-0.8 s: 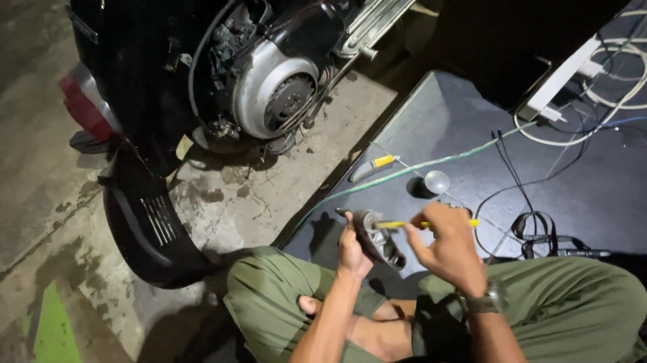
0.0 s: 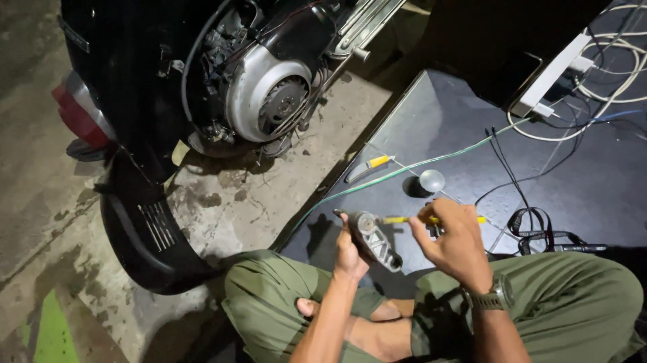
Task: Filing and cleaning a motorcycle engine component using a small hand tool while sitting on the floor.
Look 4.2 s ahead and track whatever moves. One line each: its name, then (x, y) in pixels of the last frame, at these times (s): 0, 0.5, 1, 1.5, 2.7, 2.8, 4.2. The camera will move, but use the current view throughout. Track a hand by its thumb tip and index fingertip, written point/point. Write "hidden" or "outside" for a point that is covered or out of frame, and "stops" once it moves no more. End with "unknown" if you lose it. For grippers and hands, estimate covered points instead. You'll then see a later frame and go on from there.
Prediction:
small yellow-handled brush: (431, 220) (439, 219) (421, 226) (398, 233) hidden hidden (411, 232)
right hand: (411, 221)/(420, 220) (418, 219)/(427, 221) (400, 226)/(411, 224) (378, 236)/(388, 232) outside/(488, 327) (474, 317)/(469, 283) (382, 233)/(395, 233)

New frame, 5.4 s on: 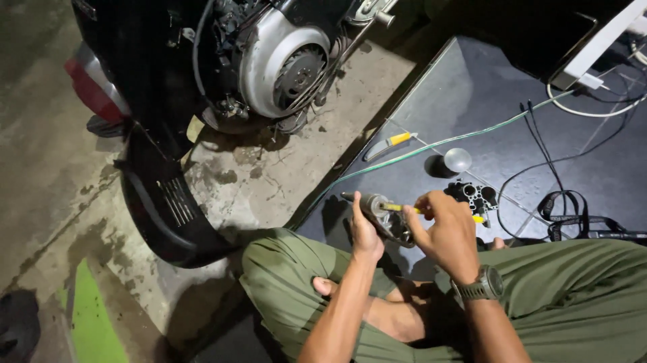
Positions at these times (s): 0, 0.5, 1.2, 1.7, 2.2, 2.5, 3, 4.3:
small yellow-handled brush: (424, 212) (420, 218) (413, 210) (420, 207) (435, 207) (438, 208) (421, 214) (428, 211)

